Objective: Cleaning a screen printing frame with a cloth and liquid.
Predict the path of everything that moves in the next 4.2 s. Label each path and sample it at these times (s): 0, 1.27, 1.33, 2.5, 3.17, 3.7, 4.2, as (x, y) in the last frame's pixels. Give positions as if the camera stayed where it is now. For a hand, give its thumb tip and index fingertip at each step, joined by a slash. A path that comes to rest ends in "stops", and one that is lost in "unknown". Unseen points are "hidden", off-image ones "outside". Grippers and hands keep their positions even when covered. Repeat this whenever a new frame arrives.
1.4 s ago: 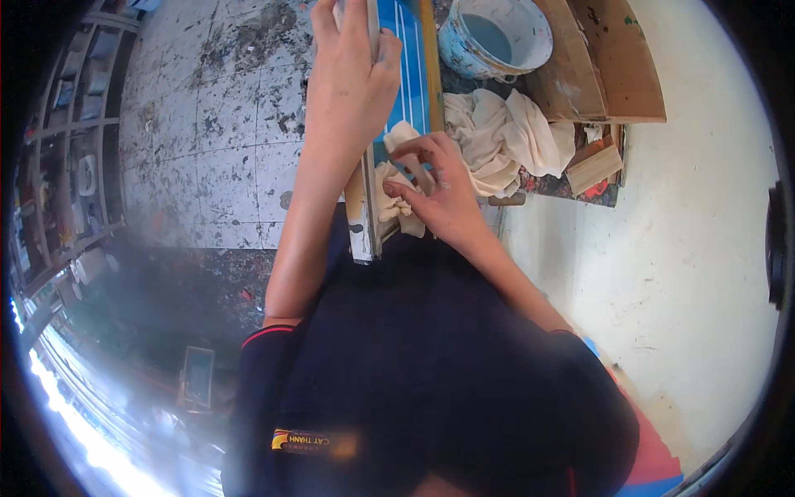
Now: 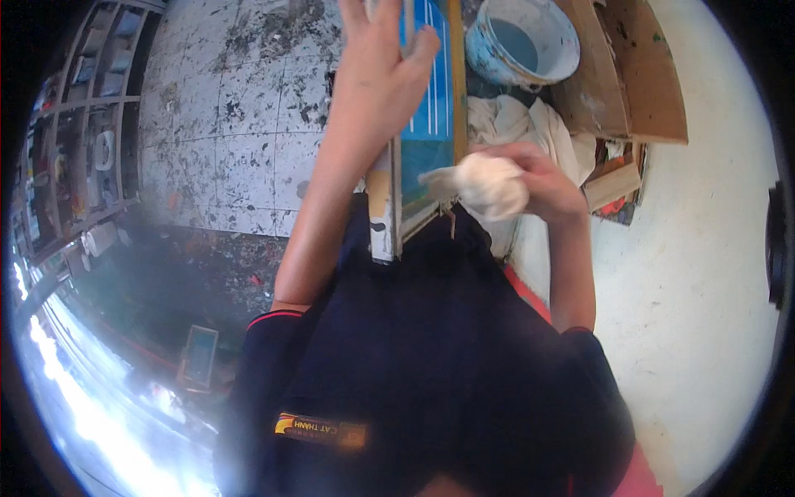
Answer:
screen printing frame with blue mesh: (419, 106) (530, 33) (521, 35) (489, 29) (463, 35) (455, 45) (445, 54)
large cream cloth: (503, 162) (530, 151) stops
small cream rag: hidden (583, 46) (583, 46) (493, 32) (496, 37) (498, 39) (496, 49)
left hand: (421, 32)/outside (515, 47)/outside (507, 49)/outside (486, 32)/outside (446, 25)/outside stops
right hand: (509, 179)/(471, 155) (588, 36)/(592, 25) (556, 30)/(559, 15) (498, 56)/(481, 35) (508, 41)/(503, 33) (508, 43)/(495, 30) (501, 54)/(496, 52)

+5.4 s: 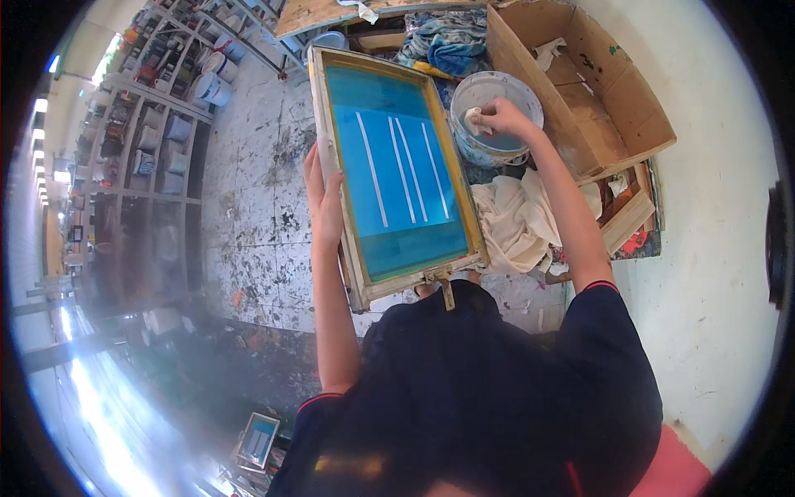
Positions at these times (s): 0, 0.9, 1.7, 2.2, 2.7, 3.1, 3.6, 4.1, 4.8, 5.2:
screen printing frame with blue mesh: (395, 171) (386, 164) (403, 154) (404, 156) (383, 164) (383, 170) (372, 168) (357, 178) (350, 174) (354, 163)
small cream rag: (476, 121) (402, 214) (345, 70) (372, 108) (424, 240) (407, 98) (419, 96) (459, 208) (455, 180) (453, 164)
left hand: (340, 171)/(323, 142) (334, 165)/(324, 138) (371, 151)/(346, 109) (366, 154)/(347, 110) (360, 155)/(336, 119) (362, 154)/(337, 119) (363, 153)/(337, 115) (363, 159)/(333, 122) (356, 158)/(331, 121) (351, 157)/(331, 122)
right hand: (471, 120)/(477, 122) (413, 222)/(409, 203) (355, 76)/(351, 68) (386, 117)/(376, 106) (436, 238)/(420, 223) (413, 111)/(402, 95) (419, 103)/(413, 91) (451, 193)/(447, 184) (458, 176)/(450, 167) (451, 151)/(448, 147)

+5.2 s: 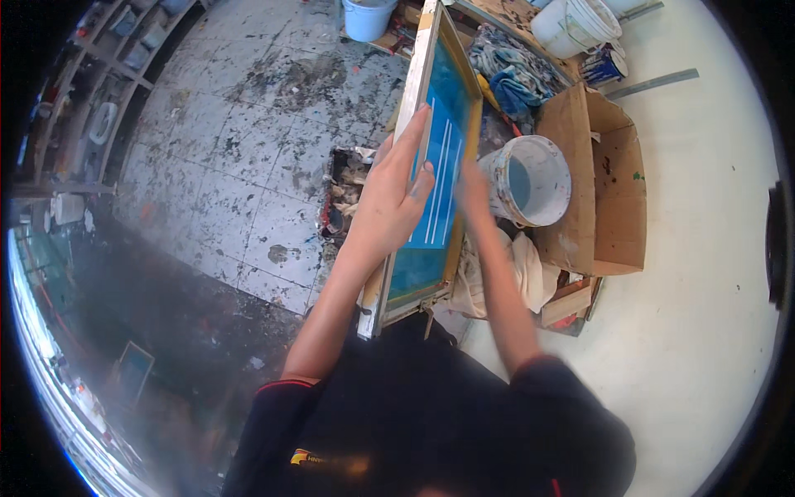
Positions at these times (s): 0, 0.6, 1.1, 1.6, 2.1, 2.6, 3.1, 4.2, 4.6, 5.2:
screen printing frame with blue mesh: (429, 174) (454, 172) (454, 169) (463, 169) (478, 167) (494, 173) (496, 175) (428, 207) (449, 216) (468, 203)
small cream rag: (458, 189) (475, 90) (447, 123) (464, 110) (462, 107) (460, 44) (470, 91) (453, 267) (446, 279) (445, 258)
left hand: (431, 166)/(427, 109) (429, 167)/(426, 111) (425, 163)/(415, 110) (435, 168)/(427, 109) (449, 167)/(442, 104) (475, 177)/(470, 109) (474, 178)/(471, 107) (444, 158)/(433, 99) (497, 167)/(491, 107) (483, 159)/(486, 107)
right hand: (464, 177)/(462, 171) (474, 92)/(476, 93) (446, 137)/(447, 119) (458, 126)/(463, 103) (455, 110)/(461, 95) (452, 53)/(459, 32) (471, 96)/(470, 90) (451, 266)/(454, 262) (443, 275)/(445, 274) (451, 256)/(448, 247)

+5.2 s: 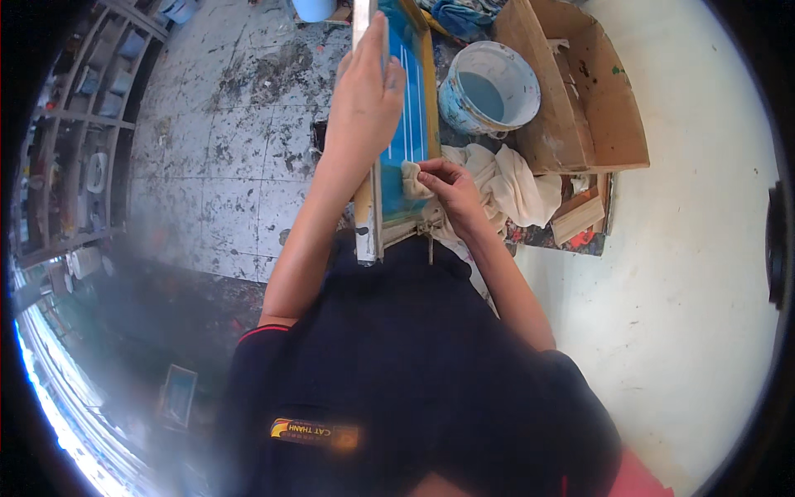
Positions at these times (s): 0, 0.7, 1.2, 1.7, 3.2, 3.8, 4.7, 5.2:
screen printing frame with blue mesh: (397, 106) (415, 106) (419, 108) (428, 99) (424, 69) (380, 80) (382, 104) (410, 99)
small cream rag: (415, 180) (428, 190) (430, 188) (394, 156) (410, 13) (430, 39) hidden hidden
left hand: (395, 60)/(381, 17) (399, 59)/(390, 15) (397, 58)/(388, 16) (416, 57)/(401, 12) (406, 82)/(394, 20) (379, 71)/(363, 23) (340, 76)/(330, 37) (371, 60)/(363, 16)
right hand: (419, 176)/(415, 169) (435, 185)/(434, 180) (431, 188)/(432, 181) (402, 173)/(401, 159) (411, 17)/(414, 17) (426, 42)/(429, 43) (482, 196)/(485, 194) (529, 206)/(541, 202)

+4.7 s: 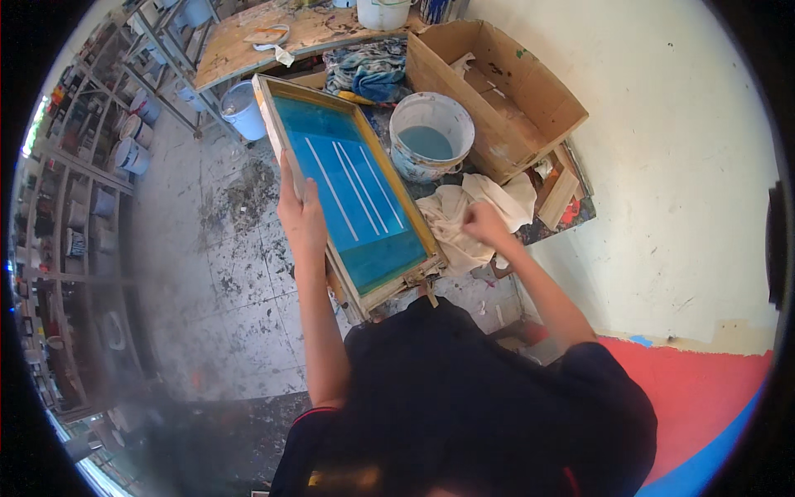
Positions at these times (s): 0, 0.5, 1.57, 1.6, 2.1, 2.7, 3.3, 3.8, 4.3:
screen printing frame with blue mesh: (349, 190) (368, 177) (369, 165) (368, 163) (357, 156) (359, 155) (376, 165) (401, 156) (411, 150)
large cream cloth: (472, 220) (470, 219) (368, 185) (357, 174) (398, 214) (371, 165) (424, 220) (455, 236) (484, 217)
left hand: (307, 181)/(284, 152) (324, 159)/(302, 126) (336, 167)/(309, 131) (339, 164)/(312, 128) (350, 159)/(322, 123) (344, 161)/(319, 126) (375, 131)/(348, 100) (419, 122)/(394, 88) (404, 130)/(383, 90)
right hand: (468, 226)/(469, 222) (511, 212)/(519, 203) (318, 156)/(308, 142) (311, 129)/(302, 115) (358, 205)/(360, 185) (343, 115)/(347, 120) (395, 189)/(394, 189) (432, 251)/(417, 229) (522, 198)/(520, 194)

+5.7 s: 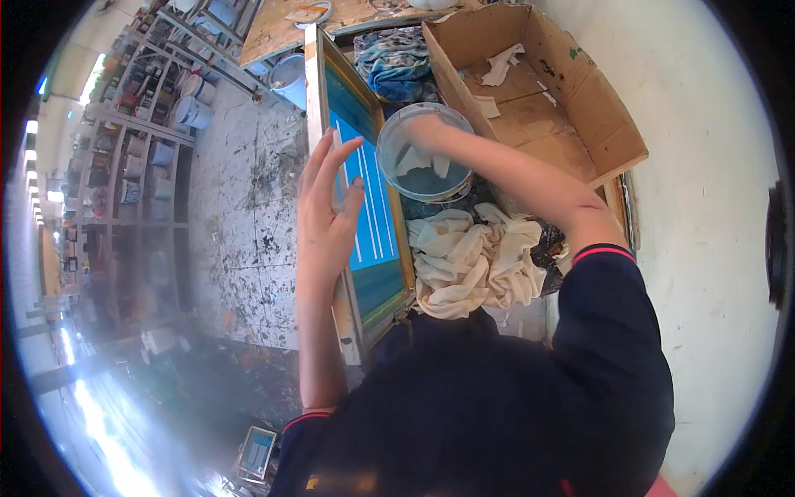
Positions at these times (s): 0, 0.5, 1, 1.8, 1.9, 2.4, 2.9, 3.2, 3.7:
screen printing frame with blue mesh: (360, 199) (332, 207) (325, 210) (325, 210) (322, 208) (323, 212) (328, 206) (318, 209) (332, 205)
small cream rag: (421, 162) (428, 167) (421, 173) (331, 187) (328, 189) (341, 217) (326, 154) (324, 196) (321, 117)
left hand: (357, 184)/(356, 142) (333, 193)/(332, 154) (316, 196)/(315, 158) (299, 198)/(275, 164) (298, 200)/(275, 166) (294, 200)/(273, 169) (304, 196)/(281, 159) (296, 201)/(278, 165) (300, 192)/(282, 158)
right hand: (419, 157)/(416, 146) (436, 160)/(432, 152) (429, 171)/(427, 164) (333, 183)/(335, 173) (333, 184)/(335, 172) (354, 229)/(333, 207) (337, 162)/(328, 151) (338, 220)/(324, 202) (335, 134)/(321, 119)

